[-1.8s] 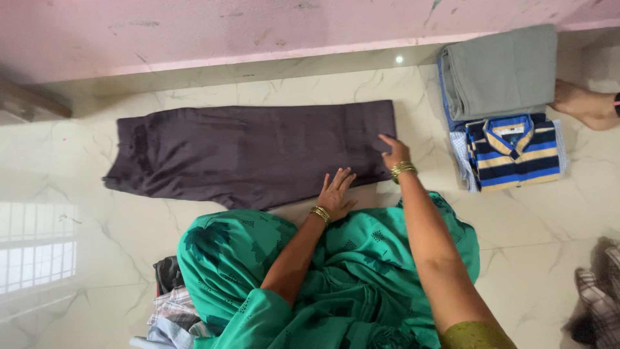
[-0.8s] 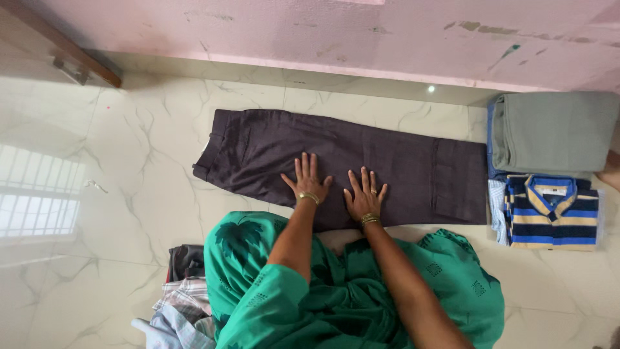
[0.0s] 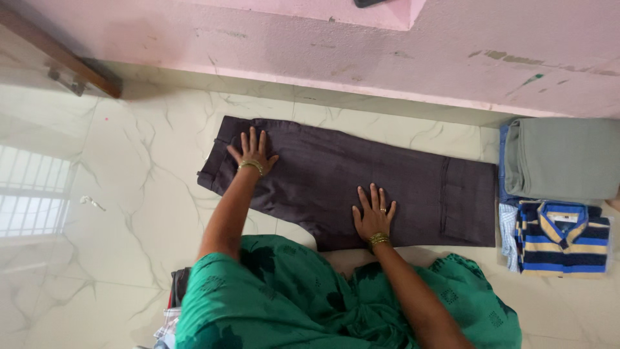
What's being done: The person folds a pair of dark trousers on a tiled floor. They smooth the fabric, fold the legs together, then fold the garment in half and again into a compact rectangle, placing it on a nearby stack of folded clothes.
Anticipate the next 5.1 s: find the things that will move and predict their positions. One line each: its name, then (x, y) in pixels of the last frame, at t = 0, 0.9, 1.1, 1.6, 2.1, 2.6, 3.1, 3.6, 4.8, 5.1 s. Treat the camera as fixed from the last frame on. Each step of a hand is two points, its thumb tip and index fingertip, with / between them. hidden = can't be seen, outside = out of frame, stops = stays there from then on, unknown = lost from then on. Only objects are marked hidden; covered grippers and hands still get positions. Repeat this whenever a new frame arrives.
dark purple trousers: (344, 186) (344, 186) (344, 186) (344, 186) (344, 186) (344, 186) (344, 186) (344, 186) (371, 188) (385, 189)
left hand: (279, 156)/(264, 129) (258, 164)/(241, 140) (256, 171)/(242, 150) (259, 159)/(244, 139) (325, 170)/(325, 143) (307, 156)/(300, 131) (348, 169)/(346, 144) (242, 182)/(215, 163) (292, 186)/(282, 165) (329, 226)/(343, 205)
right hand: (355, 208)/(361, 188) (354, 205)/(361, 186) (354, 205)/(360, 185) (355, 205)/(361, 185) (355, 205)/(361, 185) (356, 206)/(362, 187) (355, 207)/(362, 187) (355, 208)/(361, 187) (280, 230)/(284, 203) (287, 231)/(288, 217)

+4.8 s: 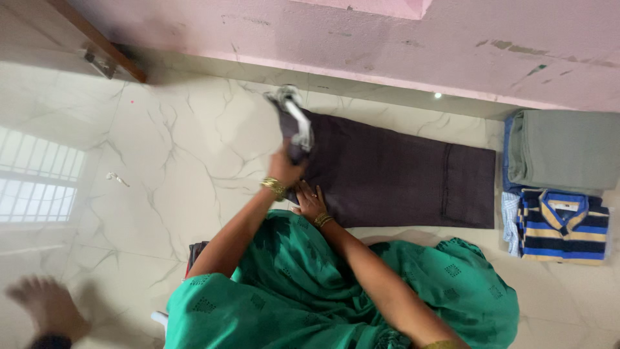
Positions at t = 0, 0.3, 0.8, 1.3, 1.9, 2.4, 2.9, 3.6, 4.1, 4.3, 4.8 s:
dark purple trousers: (378, 174) (392, 179) stops
left hand: (304, 163)/(295, 144) (336, 206)/(350, 187) (317, 187)/(298, 157) (316, 193)/(296, 174) (313, 198)/(299, 187) (328, 197)/(319, 169) (339, 188)/(333, 170) (335, 188)/(328, 166) (328, 175)/(311, 149) (335, 191)/(318, 161) (329, 177)/(315, 158)
right hand: (289, 208)/(294, 184) (295, 209)/(297, 197) (364, 198)/(366, 199) (352, 184)/(363, 173) (359, 188)/(378, 176) (323, 176)/(320, 159) (301, 151)/(309, 126) (310, 148)/(312, 127) (336, 178)/(336, 161) (334, 169)/(340, 150) (317, 147)/(328, 123)

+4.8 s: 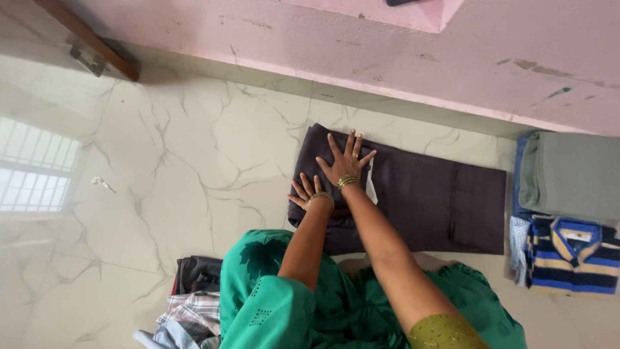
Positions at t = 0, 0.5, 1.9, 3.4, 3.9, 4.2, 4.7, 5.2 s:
dark purple trousers: (399, 197) (399, 197) (388, 197) (372, 191) (365, 187) stops
left hand: (329, 191)/(316, 170) (332, 191)/(317, 169) (350, 213)/(317, 173) (377, 254)/(382, 222) (377, 252)/(380, 224) (387, 242)/(382, 217) (398, 233)/(397, 212) (385, 221)/(386, 213)
right hand: (318, 160)/(331, 135) (317, 172)/(306, 155) (472, 232)/(486, 224) (425, 222)/(422, 200) (398, 238)/(405, 207) (405, 243)/(414, 210) (426, 222)/(429, 206) (401, 236)/(412, 210)

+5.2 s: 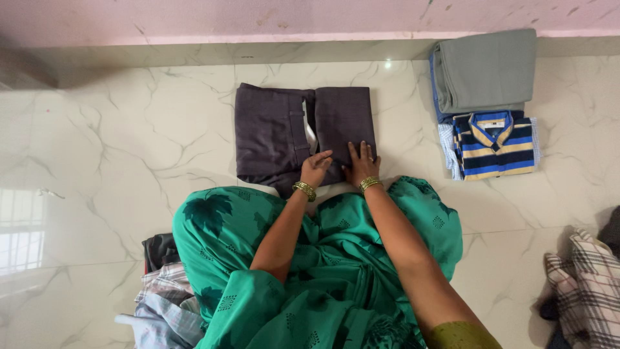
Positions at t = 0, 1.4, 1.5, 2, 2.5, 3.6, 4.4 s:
left hand: (330, 160)/(330, 153) (332, 178)/(328, 166) (333, 178)/(328, 167) (341, 182)/(338, 170) (319, 175)/(306, 149) (339, 193)/(338, 167) (339, 201)/(336, 169)
right hand: (348, 169)/(350, 143) (369, 148)/(377, 143) (367, 150)/(374, 148) (369, 154)/(382, 139) (321, 179)/(326, 149) (357, 148)/(373, 134) (323, 129)/(327, 112)

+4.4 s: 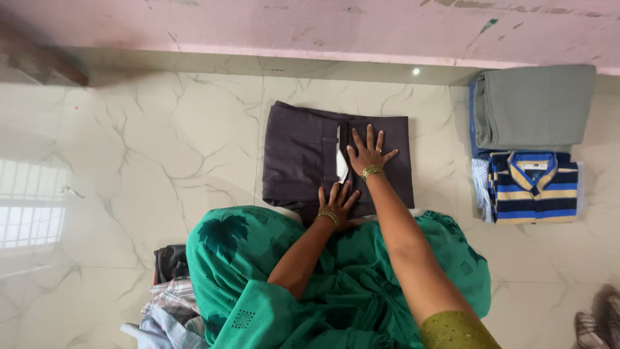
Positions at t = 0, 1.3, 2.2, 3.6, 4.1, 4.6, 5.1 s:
left hand: (358, 225)/(358, 191) (360, 226)/(359, 191) (359, 227)/(359, 190) (300, 152)/(275, 139) (336, 144)/(330, 119) (290, 127)/(279, 107) (318, 156)/(295, 139)
right hand: (348, 148)/(354, 131) (387, 124)/(392, 112) (371, 148)/(389, 130) (328, 191)/(324, 175) (329, 191)/(325, 174) (326, 194)/(325, 173) (326, 196)/(327, 175)

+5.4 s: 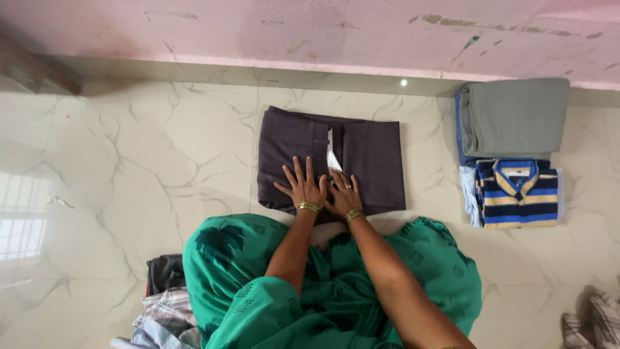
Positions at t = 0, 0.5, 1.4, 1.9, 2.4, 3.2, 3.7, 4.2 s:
dark purple trousers: (331, 163) (331, 163) (331, 163) (331, 163) (331, 163) (340, 168) (345, 167) (340, 164)
left hand: (323, 177)/(307, 158) (321, 174)/(307, 153) (297, 174)/(266, 166) (314, 177)/(312, 170) (296, 166)/(306, 160) (334, 218)/(337, 184) (343, 219)/(339, 185) (349, 223)/(345, 184)
right hand: (319, 200)/(323, 177) (322, 190)/(323, 168) (334, 208)/(336, 187) (307, 214)/(308, 204) (300, 255)/(279, 251) (398, 194)/(413, 195) (393, 182)/(398, 197) (382, 171)/(385, 172)

